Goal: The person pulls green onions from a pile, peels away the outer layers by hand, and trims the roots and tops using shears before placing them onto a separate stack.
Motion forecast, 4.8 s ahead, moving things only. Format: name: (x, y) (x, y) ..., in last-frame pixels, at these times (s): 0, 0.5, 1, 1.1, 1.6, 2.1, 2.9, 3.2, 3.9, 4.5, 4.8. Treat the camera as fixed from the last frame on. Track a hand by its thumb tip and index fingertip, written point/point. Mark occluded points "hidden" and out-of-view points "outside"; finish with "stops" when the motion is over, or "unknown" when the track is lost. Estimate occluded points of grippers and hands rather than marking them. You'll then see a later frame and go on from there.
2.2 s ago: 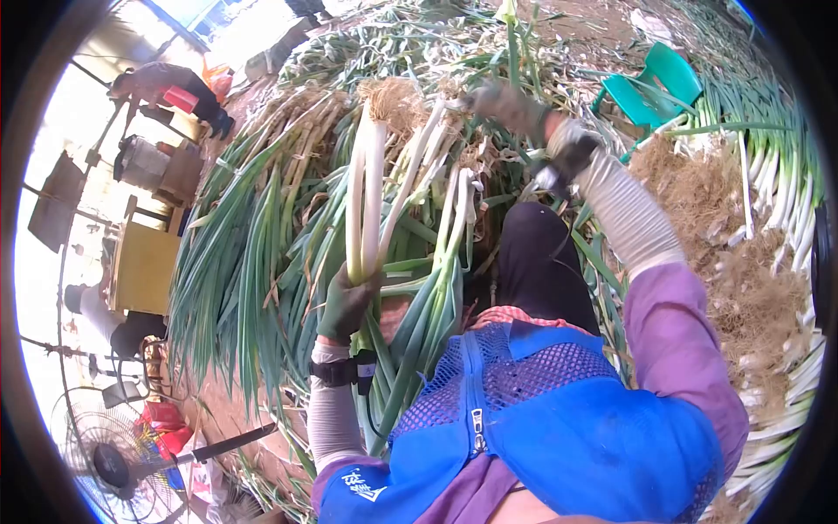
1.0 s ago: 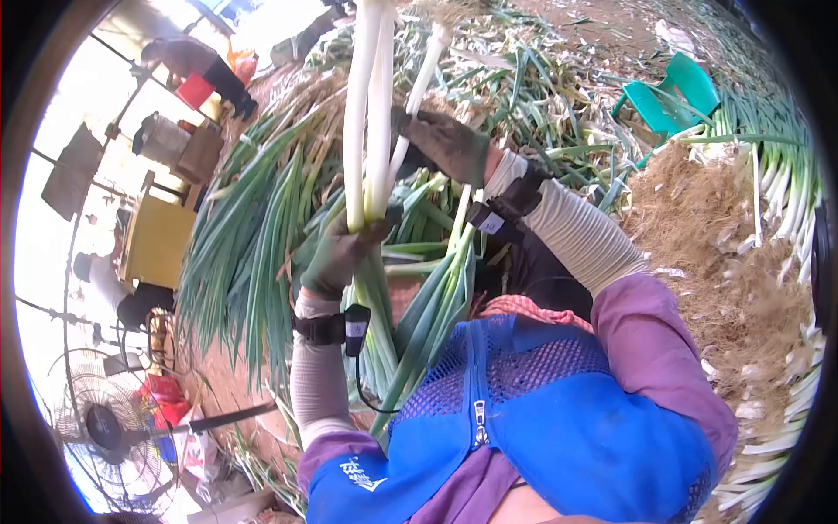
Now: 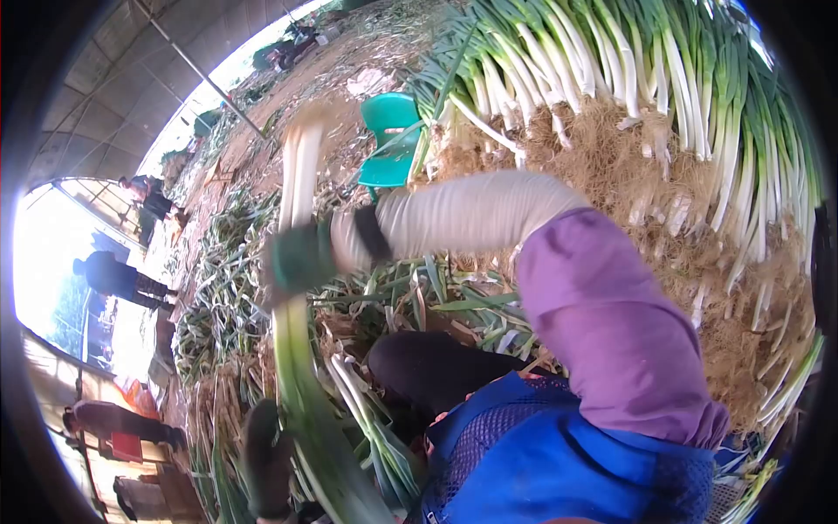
bunch of peeled green onions: (293, 321) (634, 33) (654, 63) (661, 68) hidden hidden hidden hidden hidden hidden hidden
pair of green onions: (375, 430) (375, 430) (371, 424) (369, 426) (355, 424) (338, 435) (335, 447) (338, 449) (313, 483) (295, 463) (294, 461)
loose onion skins and leaves: hidden hidden hidden hidden hidden hidden (329, 396) (341, 374) (468, 264) (302, 388) (344, 465)
left hand: (282, 432)/(264, 409) (299, 418)/(291, 407) (374, 415)/(379, 414) (378, 423)/(383, 418) (365, 417)/(369, 418) (337, 445)/(342, 431) (346, 451)/(350, 441) (352, 445)/(350, 441) (305, 472)/(308, 463) (282, 443)/(286, 441) (281, 435)/(281, 434)
right hand: (279, 303)/(281, 291) (634, 35)/(640, 27) (652, 69)/(666, 68) (646, 78)/(658, 74) (600, 96)/(611, 75) (345, 416)/(340, 412) (287, 357)/(271, 347) (302, 363)/(285, 363) (466, 254)/(475, 236) (306, 388)/(289, 384) (338, 480)/(336, 468)

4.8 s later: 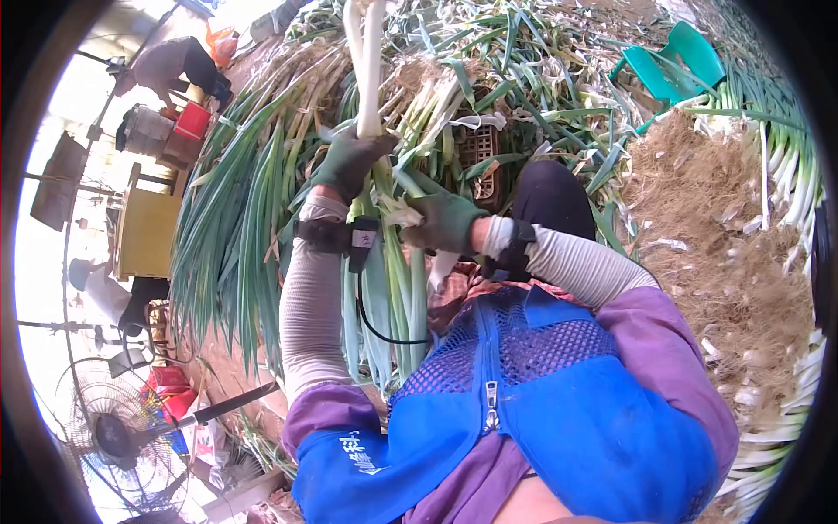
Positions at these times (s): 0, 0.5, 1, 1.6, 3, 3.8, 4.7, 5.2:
pair of green onions: (373, 177) (330, 185) (332, 204) (370, 219) hidden hidden hidden hidden
loose onion skins and leaves: (426, 229) (521, 162) (657, 238) outside hidden hidden hidden hidden
left hand: (393, 139)/(389, 139) (338, 142)/(341, 144) (340, 187)/(345, 187) (387, 221)/(389, 211) (415, 144)/(431, 122) (391, 193)/(390, 191) (385, 191)/(379, 184) (313, 300)/(307, 297)
right hand: (405, 238)/(409, 223) (518, 154)/(508, 138) (677, 233)/(688, 231) (589, 10)/outside unknown

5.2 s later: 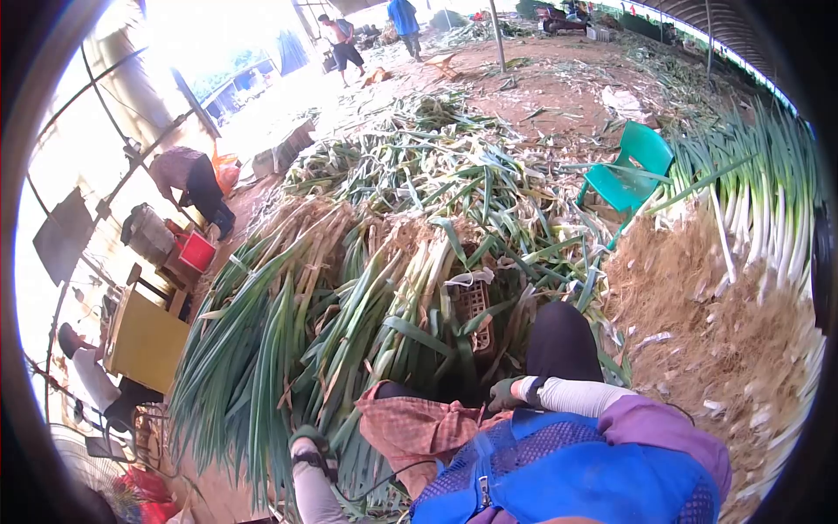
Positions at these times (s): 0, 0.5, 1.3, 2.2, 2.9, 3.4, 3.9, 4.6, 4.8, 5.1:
metal trimming tool with hose: hidden hidden (591, 387) (501, 326) (441, 331) (480, 302) (471, 300) (477, 284) (478, 288) (477, 334)
bundle of unpeeled green onions: (367, 314) (367, 314) (367, 314) (367, 314) (367, 314) (367, 314) (375, 343) (359, 351) (374, 351) (369, 349)
left hand: (326, 446)/(319, 443) (349, 453)/(343, 452) (436, 381)/(431, 371) (511, 377)/(508, 375) (457, 412)/(448, 401) (414, 460)/(418, 460) (423, 457)/(425, 459) (366, 454)/(370, 451) (396, 495)/(399, 492) outside
right hand: (490, 410)/(497, 402) (574, 309)/(568, 313) (596, 391)/(598, 393) (548, 315)/(544, 305) (435, 341)/(439, 343) (477, 317)/(472, 321) (472, 321)/(469, 324) (474, 303)/(476, 306) (471, 302)/(476, 305) (474, 361)/(483, 356)

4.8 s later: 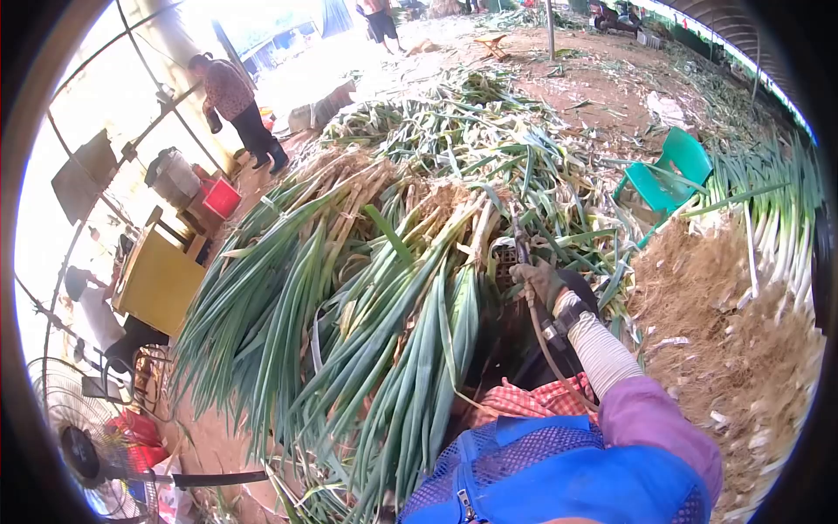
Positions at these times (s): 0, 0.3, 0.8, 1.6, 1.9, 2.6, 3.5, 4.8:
metal trimming tool with hose: (522, 252) (515, 298) (531, 323) (523, 346) (536, 353) (530, 297) (522, 269) (530, 296)
single green onion: (469, 269) (472, 274) (472, 274) (484, 313) (508, 323) (514, 323) (527, 314) (552, 312)
left hand: (401, 460)/(404, 458) (319, 494)/(319, 488) (478, 313)/(458, 289) (485, 320)/(479, 322) (495, 332)/(497, 334) (503, 345)/(497, 341) (501, 351)/(502, 351) (481, 320)/(467, 303)
right hand: (514, 264)/(517, 269) (510, 325)/(518, 322) (526, 349)/(534, 345) (538, 380)/(542, 365) (551, 387)/(556, 372) (531, 327)/(540, 323) (524, 295)/(534, 293) (528, 318)/(536, 315)

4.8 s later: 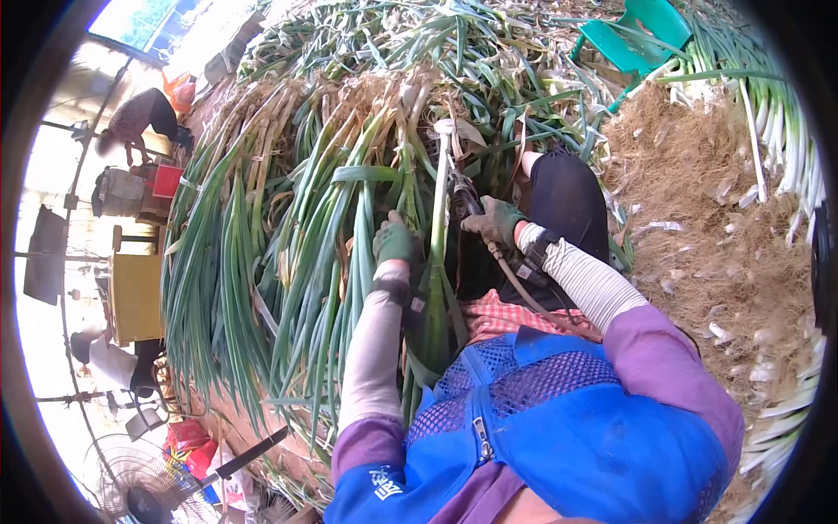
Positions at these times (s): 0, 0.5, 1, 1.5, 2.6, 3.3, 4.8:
metal trimming tool with hose: (466, 196) (469, 216) (458, 235) (439, 178) (470, 189) (483, 210) (469, 253)
single green onion: (409, 203) (418, 245) (424, 247) (429, 259) (449, 262) (452, 261) (464, 224)
left hand: (416, 233)/(398, 217) (423, 271)/(424, 268) (437, 277)/(432, 263) (439, 301)/(436, 287) (448, 310)/(443, 295) (427, 292)/(420, 283) (435, 232)/(432, 232)
right hand: (466, 225)/(479, 217) (473, 249)/(489, 234) (473, 270)/(485, 251) (447, 199)/(459, 197) (489, 217)/(489, 203) (486, 236)/(499, 230) (487, 294)/(498, 274)

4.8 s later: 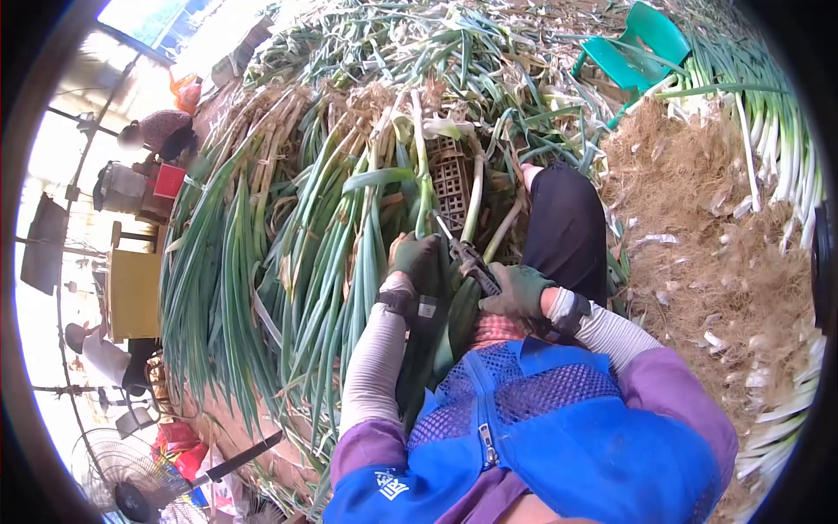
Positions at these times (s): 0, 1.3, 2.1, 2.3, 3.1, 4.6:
metal trimming tool with hose: (470, 261) (465, 254) (461, 243) (455, 212) (493, 179) (471, 241)
single green onion: (424, 216) (426, 252) (425, 267) (430, 270) (444, 288) (441, 275)
left hand: (437, 240)/(434, 240) (434, 279)/(439, 280) (432, 298)/(444, 302) (436, 302)/(444, 302) (437, 340)/(433, 322) (398, 230)/(376, 227)
right hand: (487, 300)/(498, 281) (485, 293)/(496, 271) (478, 281)/(490, 261) (465, 243)/(479, 234) (485, 204)/(500, 200) (474, 273)/(494, 260)

